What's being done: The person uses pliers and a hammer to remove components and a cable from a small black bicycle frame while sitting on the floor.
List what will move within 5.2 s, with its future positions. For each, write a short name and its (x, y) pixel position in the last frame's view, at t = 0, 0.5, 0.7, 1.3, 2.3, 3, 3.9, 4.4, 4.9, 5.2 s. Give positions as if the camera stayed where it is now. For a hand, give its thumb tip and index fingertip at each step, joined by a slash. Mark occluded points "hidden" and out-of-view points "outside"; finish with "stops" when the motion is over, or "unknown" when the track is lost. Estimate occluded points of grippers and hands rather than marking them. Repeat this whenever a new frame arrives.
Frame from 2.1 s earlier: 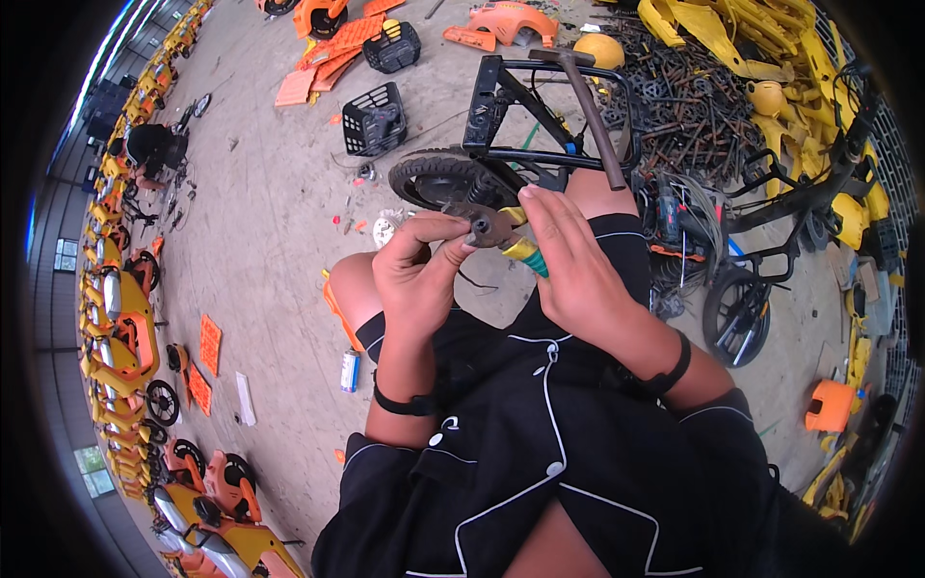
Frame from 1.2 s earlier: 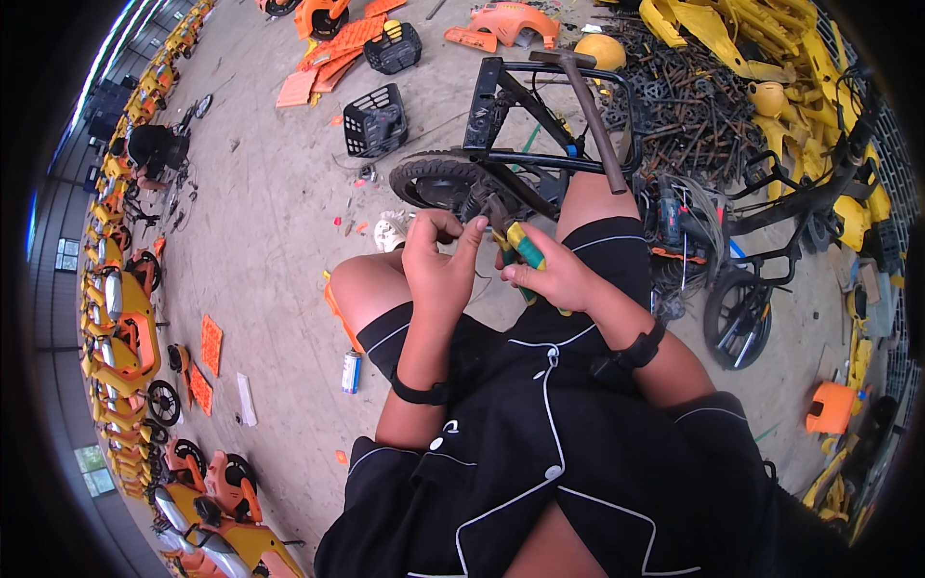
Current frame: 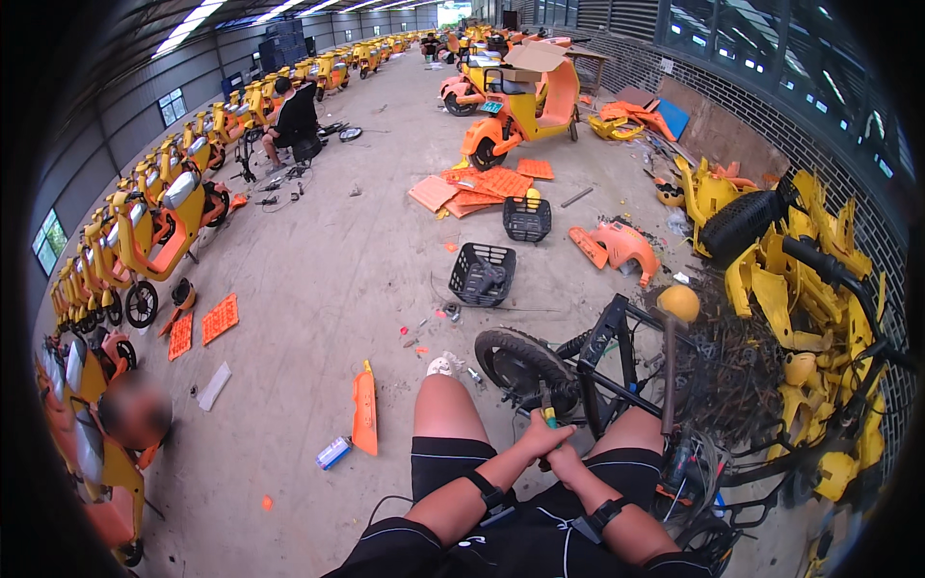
pliers with green and yellow handles: (549, 413) (559, 408) (556, 408) (551, 408) (552, 416) (540, 423) (544, 425) (555, 421) (552, 437) (549, 434)
thin cable with metal end fitting: hidden hidden hidden hidden (534, 434) (528, 412) (510, 449) (503, 449) (528, 414) (529, 415)
left hand: (571, 423)/(549, 417) (574, 418)/(557, 415) (571, 414)/(557, 414) (569, 414)/(555, 414) (536, 397)/(531, 386) (531, 402)/(528, 404) (525, 403)/(524, 406) (515, 395)/(514, 397) (532, 406)/(524, 409) (532, 410)/(524, 409)
right hand: (539, 450)/(537, 444) (554, 441)/(556, 435) (554, 440)/(556, 428) (552, 439)/(554, 424) (549, 450)/(549, 445) (534, 457)/(537, 433) (538, 447)/(551, 428) (549, 449)/(555, 438) (544, 453)/(539, 449) (545, 466)/(539, 442)

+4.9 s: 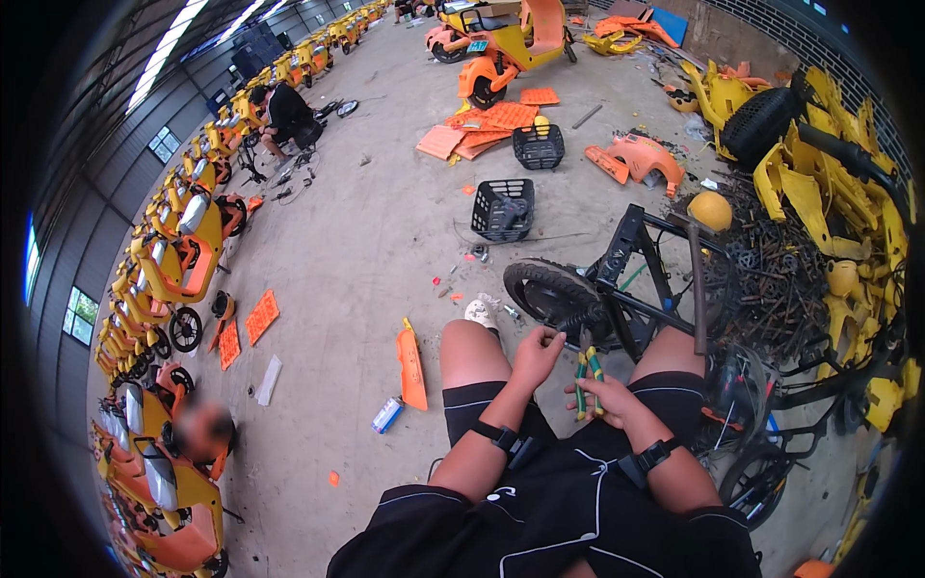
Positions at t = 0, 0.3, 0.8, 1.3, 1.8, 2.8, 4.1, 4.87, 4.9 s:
thin cable with metal end fitting: (561, 344) (561, 345) (567, 346) (569, 347) (565, 350) (557, 352) (541, 402) (550, 396) (549, 398)
left hand: (563, 335)/(556, 339) (563, 339)/(557, 340) (570, 343)/(564, 341) (569, 348)/(566, 342) (565, 350)/(563, 346) (562, 354)/(557, 353) (558, 346)/(550, 344) stops
right hand: (581, 384)/(577, 380) (585, 398)/(578, 372) (582, 405)/(571, 378) (582, 406)/(573, 378) (582, 408)/(571, 383) (572, 399)/(572, 385) (568, 389)/(567, 389) (580, 380)/(587, 369) (582, 381)/(589, 368)

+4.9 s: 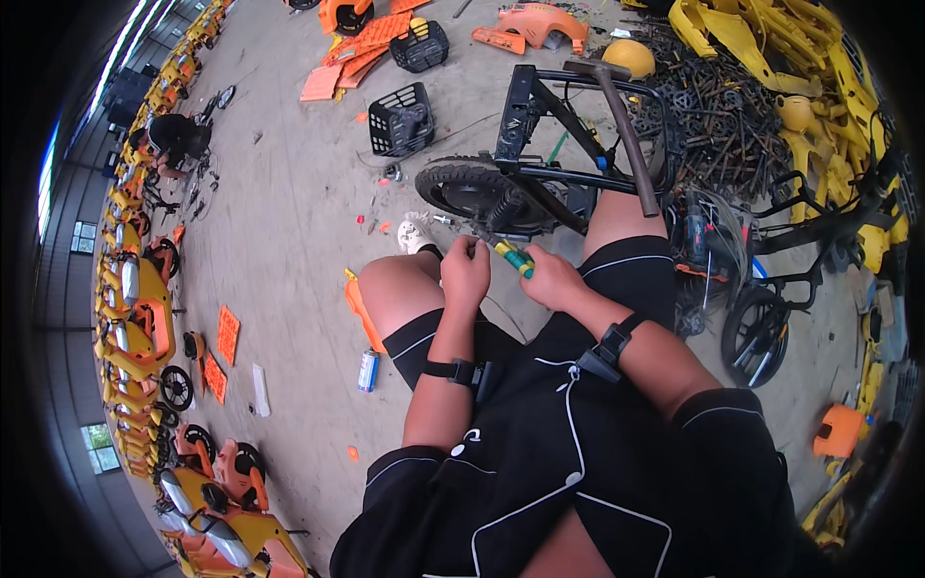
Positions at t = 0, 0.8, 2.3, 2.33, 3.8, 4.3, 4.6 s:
pliers with green and yellow handles: (507, 253) (504, 254) (515, 252) (514, 250) (516, 243) (528, 250) (527, 251)
thin cable with metal end fitting: (497, 306) (492, 297) (490, 304) (489, 303) hidden hidden (496, 245)
left hand: (482, 241)/(475, 244) (475, 238)/(475, 242) (484, 242)/(481, 247) (484, 242)/(480, 247) (485, 258)/(476, 261) (520, 261)/(518, 267) (499, 245)/(499, 246)
right hand: (525, 276)/(530, 259) (512, 288)/(500, 281) (521, 278)/(526, 254) (523, 276)/(528, 252) (526, 272)/(503, 252) (527, 273)/(524, 264) (525, 277)/(516, 260)

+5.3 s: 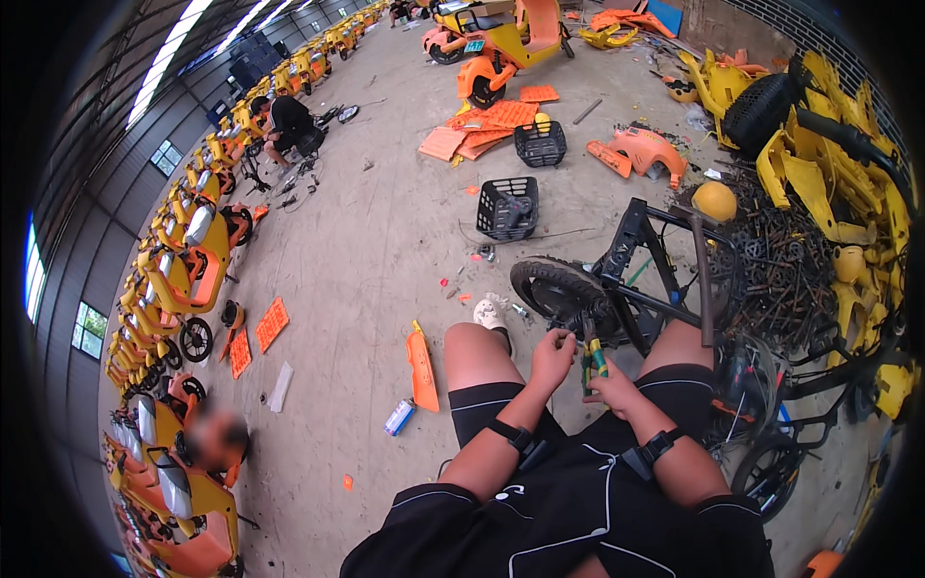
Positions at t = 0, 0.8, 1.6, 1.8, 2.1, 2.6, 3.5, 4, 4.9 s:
pliers with green and yellow handles: (593, 353) (589, 357) (585, 364) (588, 362) (589, 362) (588, 353) (603, 344) (617, 313) (630, 278)
thin cable with metal end fitting: (568, 337) (567, 341) (567, 348) (567, 346) (558, 394) (555, 398) (549, 390) (551, 388) (572, 329)
left hand: (573, 335)/(571, 335) (575, 338)/(571, 340) (571, 348)/(566, 350) (570, 347)/(567, 347) (568, 345)/(570, 349) (569, 339)/(567, 340) (546, 324)/(553, 326) (561, 322)/(565, 324) (569, 326)/(573, 327)
right hand: (588, 383)/(588, 359) (591, 394)/(589, 359) (586, 398)/(588, 361) (593, 392)/(594, 354) (596, 386)/(597, 359) (600, 375)/(605, 347) (604, 375)/(587, 348) (639, 364)/(605, 319) (656, 296)/(648, 261)

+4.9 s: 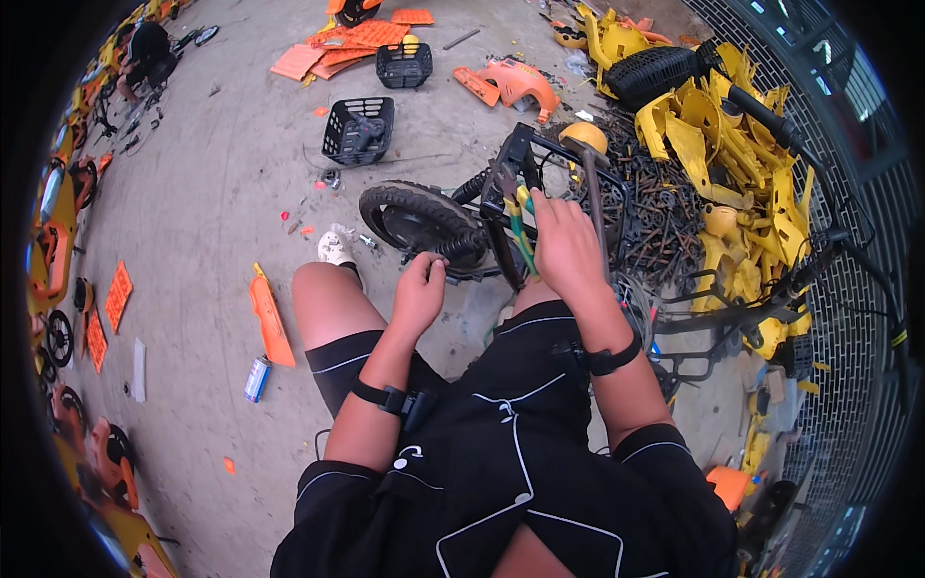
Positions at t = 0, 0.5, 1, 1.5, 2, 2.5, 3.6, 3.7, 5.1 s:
pliers with green and yellow handles: (517, 210) (515, 222) (666, 191) (639, 224) (629, 206) (650, 198) hidden hidden hidden
hammer with dark brown handle: (594, 195) (594, 195) (594, 195) (594, 195) (594, 195) (594, 195) (594, 195) (594, 195) (619, 234)
thin cable with metal end fitting: (441, 264) (447, 266) (447, 272) (453, 275) (458, 280) (429, 345) (437, 346) (435, 347) (489, 233)
left hand: (438, 261)/(442, 262) (446, 265)/(448, 267) (444, 270)/(447, 270) (451, 273)/(451, 274) (456, 277)/(456, 277) (442, 280)/(442, 281) (456, 282)/(456, 283) (454, 282)/(454, 283) (488, 237)/(491, 229)
right hand: (546, 230)/(540, 192) (535, 234)/(537, 207) (673, 204)/(676, 185) (653, 233)/(658, 220) (643, 213)/(647, 203) (658, 217)/(667, 211) (628, 264)/(621, 267) (632, 236)/(623, 239) (608, 233)/(598, 228)

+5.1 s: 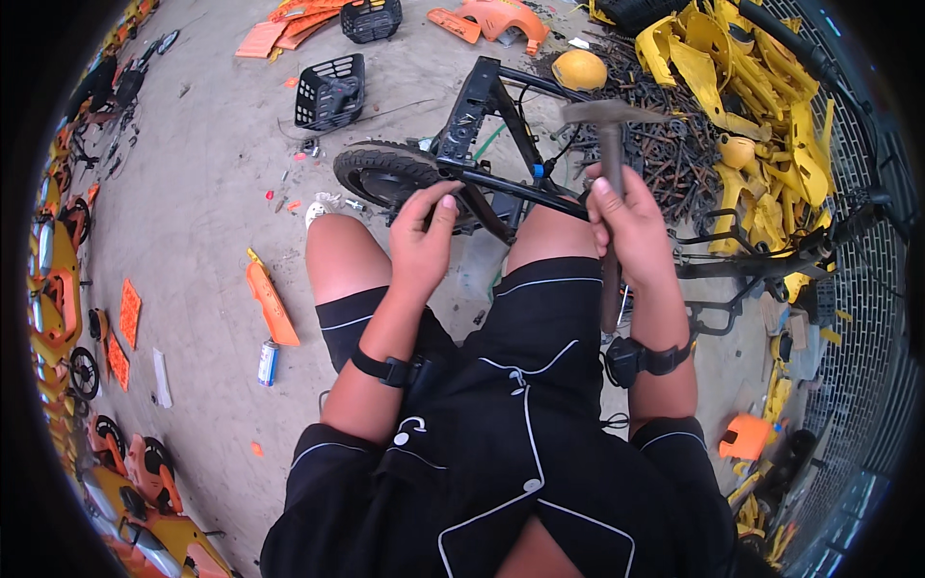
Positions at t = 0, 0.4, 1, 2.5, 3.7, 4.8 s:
hammer with dark brown handle: (613, 181) (555, 177) (499, 159) (506, 165) (506, 154) (532, 102)
thin cable with metal end fitting: (454, 192) (444, 138) (441, 145) (434, 146) stops
left hand: (452, 198)/(456, 187) (440, 139)/(438, 133) (438, 152)/(439, 142) (425, 153)/(425, 146) (436, 153)/(431, 144) (423, 156)/(419, 149)
right hand: (597, 181)/(586, 174) (548, 189)/(542, 183) (496, 172)/(517, 170) (501, 177)/(531, 181) (501, 170)/(531, 167) (524, 126)/(549, 132)

